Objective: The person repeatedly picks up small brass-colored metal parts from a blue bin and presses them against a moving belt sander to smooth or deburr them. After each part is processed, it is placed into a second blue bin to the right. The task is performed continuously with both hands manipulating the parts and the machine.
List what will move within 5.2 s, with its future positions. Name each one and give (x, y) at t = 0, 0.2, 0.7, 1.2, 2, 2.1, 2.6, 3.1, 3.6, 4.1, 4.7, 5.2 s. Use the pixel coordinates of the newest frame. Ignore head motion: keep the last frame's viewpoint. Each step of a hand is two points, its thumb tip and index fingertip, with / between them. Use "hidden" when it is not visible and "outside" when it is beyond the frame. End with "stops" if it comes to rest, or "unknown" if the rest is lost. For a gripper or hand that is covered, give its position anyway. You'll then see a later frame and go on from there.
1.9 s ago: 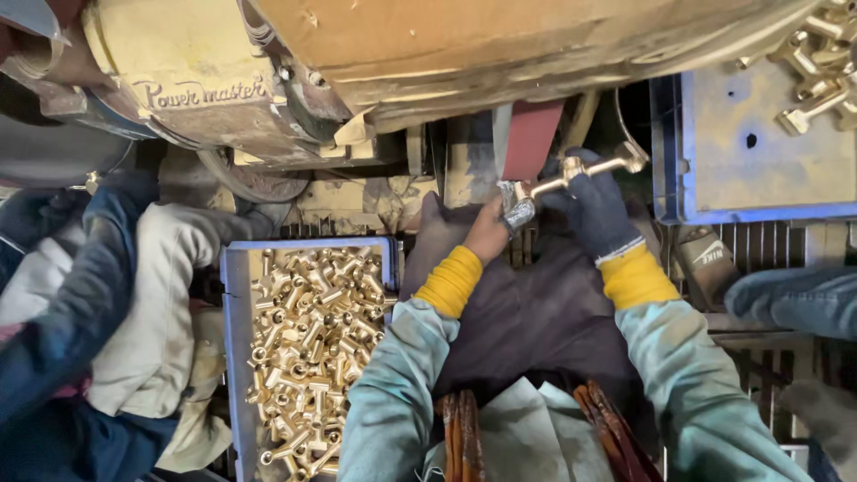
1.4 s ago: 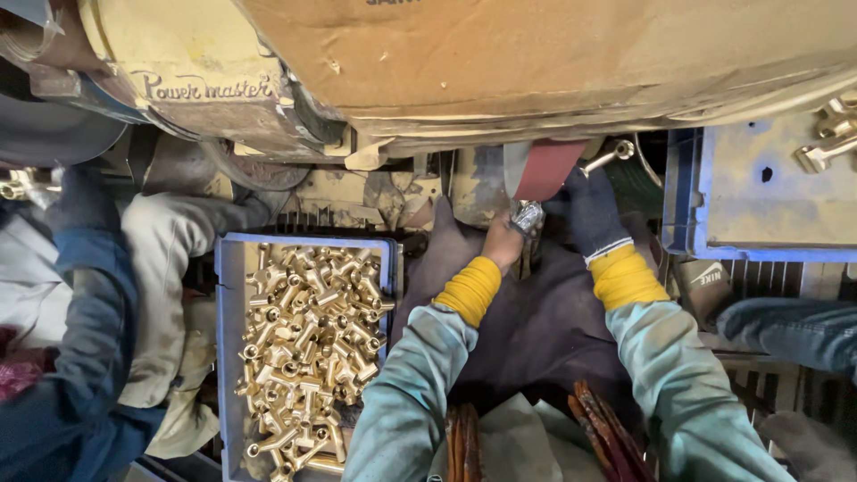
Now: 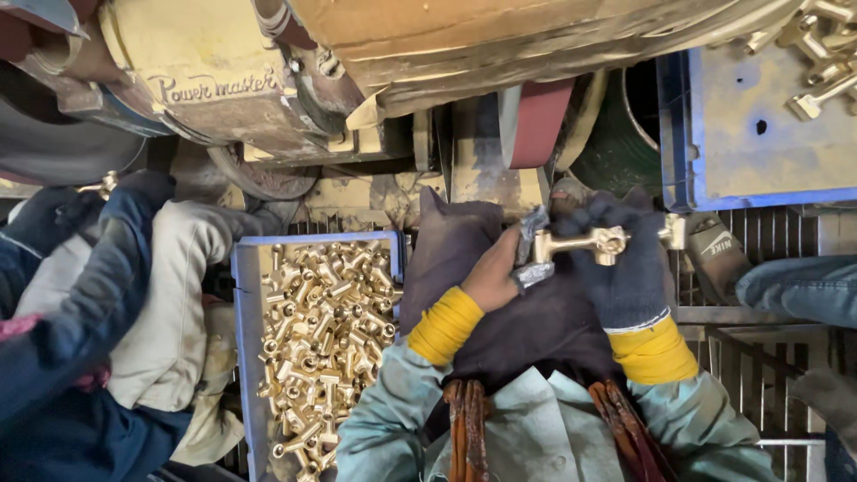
brass faucet body with T-shaped ends: (608, 241) (596, 221) (574, 151) (573, 173) (604, 225) (606, 233) (588, 278) (582, 159) (574, 152) (576, 180) (602, 261) (614, 248)
left hand: (543, 272)/(527, 222) (530, 245)/(530, 206) (534, 196)/(539, 199) (531, 191)/(531, 195) (548, 282)/(533, 238) (544, 297)/(553, 259) (528, 267)/(534, 229) (534, 203)/(535, 180) (532, 197)/(535, 196) (528, 191)/(531, 190) (520, 274)/(524, 226) (536, 285)/(520, 234)
right hand: (647, 200)/(612, 207) (584, 221)/(582, 197) (564, 144)/(557, 141) (544, 189)/(557, 175) (622, 220)/(598, 199) (628, 214)/(599, 195) (568, 263)/(560, 242) (585, 159)/(576, 139) (546, 165)/(553, 143) (544, 193)/(567, 166) (570, 255)/(590, 210) (657, 215)/(624, 224)

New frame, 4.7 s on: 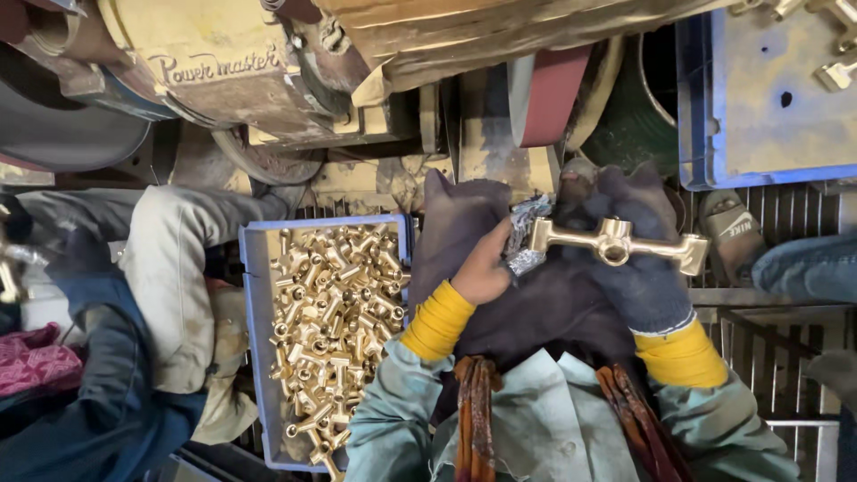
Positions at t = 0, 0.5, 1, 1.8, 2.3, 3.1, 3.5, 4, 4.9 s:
brass faucet body with T-shaped ends: (613, 244) (626, 231) (599, 149) (585, 148) (583, 157) (539, 260) (367, 367) hidden hidden
brass faucet body with T-shaped ends: (849, 70) (849, 70) (849, 70) (849, 70) (849, 70) (849, 70) (849, 70) (849, 70) outside
left hand: (528, 259)/(533, 209) (544, 270)/(528, 218) (541, 193)/(541, 164) (541, 179)/(545, 180) (534, 173)/(536, 172) (490, 275)/(494, 257) (358, 385)/(366, 371) (355, 366)/(372, 351) (354, 299)/(373, 289)
right hand: (581, 237)/(603, 190) (673, 195)/(638, 205) (599, 151)/(585, 140) (556, 168)/(570, 146) (550, 171)/(561, 156) (531, 285)/(523, 238) (528, 264)/(514, 234) (742, 117)/(789, 80) outside

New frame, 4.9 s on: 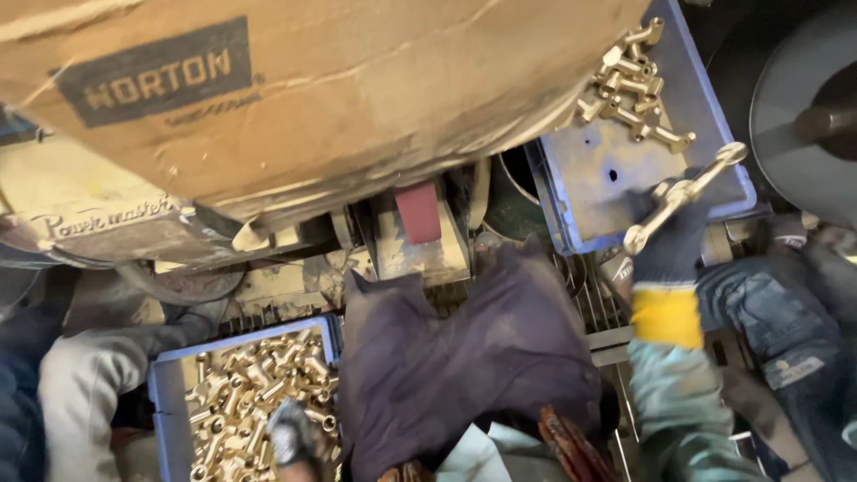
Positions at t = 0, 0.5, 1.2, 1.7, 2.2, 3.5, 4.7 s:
brass faucet body with T-shaped ends: (683, 194) (466, 335) (444, 290) (436, 266) (438, 295) (451, 333) (439, 294)
left hand: (290, 422)/(310, 406) (445, 316)/(437, 278) (433, 268)/(436, 260) (426, 258)/(431, 248) (429, 274)/(431, 266) (450, 307)/(440, 280) (430, 275)/(427, 257)
right hand: (692, 188)/(672, 201) (455, 348)/(464, 312) (431, 309)/(431, 278) (423, 280)/(413, 279) (430, 314)/(424, 285) (453, 351)/(447, 303) (435, 319)/(440, 284)

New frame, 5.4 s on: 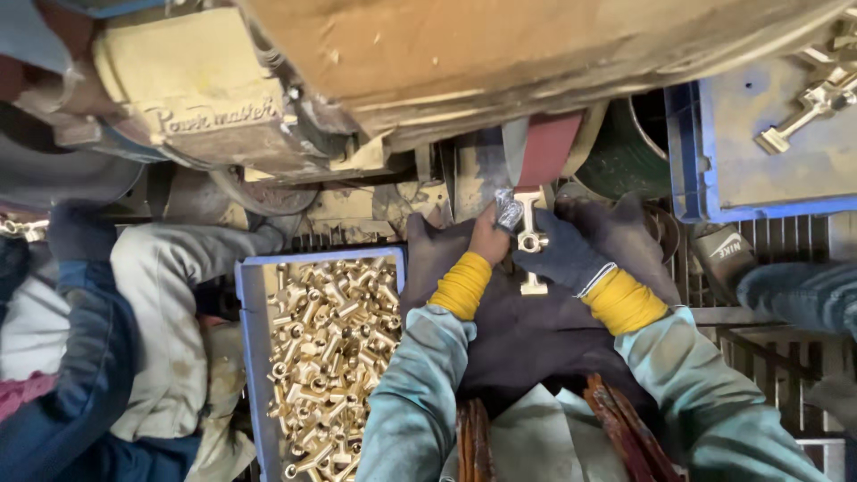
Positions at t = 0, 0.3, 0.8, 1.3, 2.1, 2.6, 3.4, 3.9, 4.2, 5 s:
brass faucet body with T-shaped ends: (532, 241) (601, 244) (560, 295) (539, 238) (535, 233) (528, 236) (573, 307) (551, 260) (538, 243) (535, 246)
left hand: (518, 208)/(519, 191) (513, 246)/(511, 218) (516, 303)/(535, 269) (522, 215)/(521, 194) (516, 208)/(519, 194) (506, 214)/(510, 199) (530, 270)/(532, 233) (542, 248)/(538, 216) (524, 211)/(527, 195) (521, 214)/(521, 201)
right hand: (518, 257)/(523, 226) (569, 236)/(584, 212) (560, 326)/(568, 267) (519, 253)/(536, 222) (517, 244)/(515, 218) (511, 246)/(508, 219) (558, 303)/(561, 266) (533, 290)/(544, 240) (523, 265)/(529, 221) (516, 262)/(525, 225)

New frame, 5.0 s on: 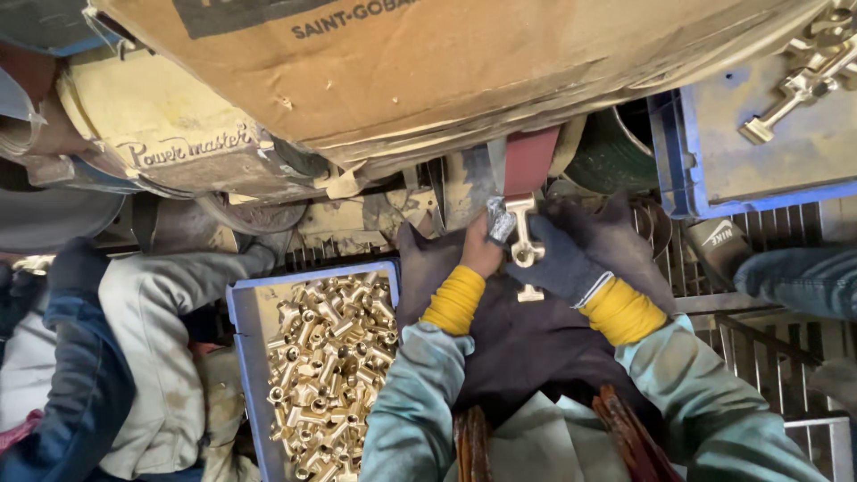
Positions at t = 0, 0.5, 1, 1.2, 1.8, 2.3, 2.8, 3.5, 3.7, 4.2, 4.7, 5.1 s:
brass faucet body with T-shaped ends: (526, 250) (514, 216) (547, 278) (578, 331) (587, 227) (565, 156) (564, 178) (587, 247) (602, 275) (598, 259) (568, 165) (566, 164)
left hand: (510, 219)/(509, 205) (493, 205)/(498, 196) (508, 246)/(508, 217) (524, 307)/(535, 263) (529, 260)/(524, 223) (529, 215)/(530, 206) (522, 212)/(523, 210) (517, 264)/(514, 226) (527, 303)/(524, 263) (544, 291)/(526, 244) (530, 219)/(528, 201) (531, 211)/(534, 212)
right hand: (509, 267)/(516, 230) (502, 223)/(493, 214) (539, 293)/(543, 243) (568, 315)/(562, 261) (576, 238)/(577, 211) (550, 162)/(541, 157) (545, 196)/(544, 184) (544, 270)/(559, 228) (579, 290)/(594, 242) (620, 253)/(595, 227) (567, 165)/(556, 159) (560, 162)/(544, 163)

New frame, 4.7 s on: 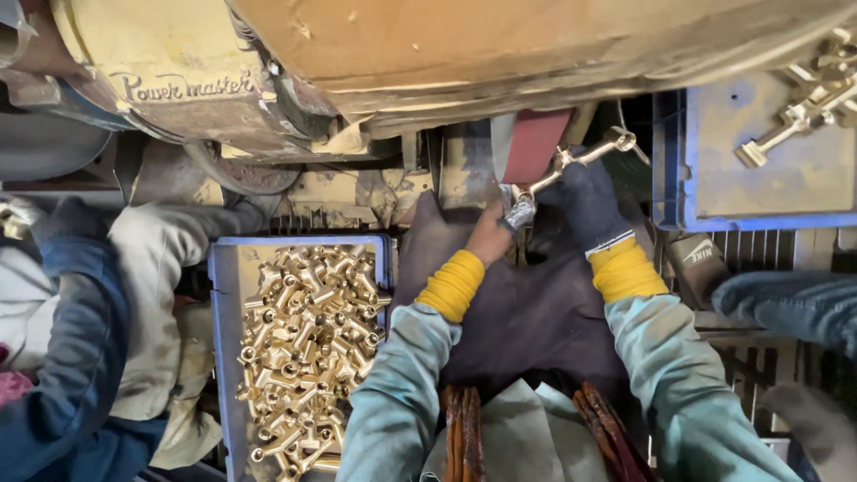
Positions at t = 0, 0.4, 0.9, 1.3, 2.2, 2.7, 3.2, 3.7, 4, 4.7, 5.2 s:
brass faucet body with T-shaped ends: (568, 163) (566, 162) (563, 191) (561, 209) (588, 230) (565, 159) (563, 177) (557, 188) (585, 273) (586, 263) (565, 164)
left hand: (523, 212)/(524, 195) (525, 206)/(527, 206) (515, 203)/(516, 205) (516, 242)/(501, 203) (525, 253)/(518, 214) (526, 205)/(528, 203) (519, 199)/(521, 203) (510, 194)/(518, 188) (504, 282)/(503, 237) (529, 288)/(519, 236) (521, 213)/(520, 209)
right hand: (567, 162)/(557, 155) (561, 158)/(544, 157) (529, 203)/(542, 190) (585, 201)/(554, 192) (576, 244)/(581, 206) (555, 157)/(550, 146) (549, 179)/(553, 169) (522, 201)/(541, 189) (571, 243)/(571, 210) (603, 263)/(589, 222) (568, 168)/(558, 157)

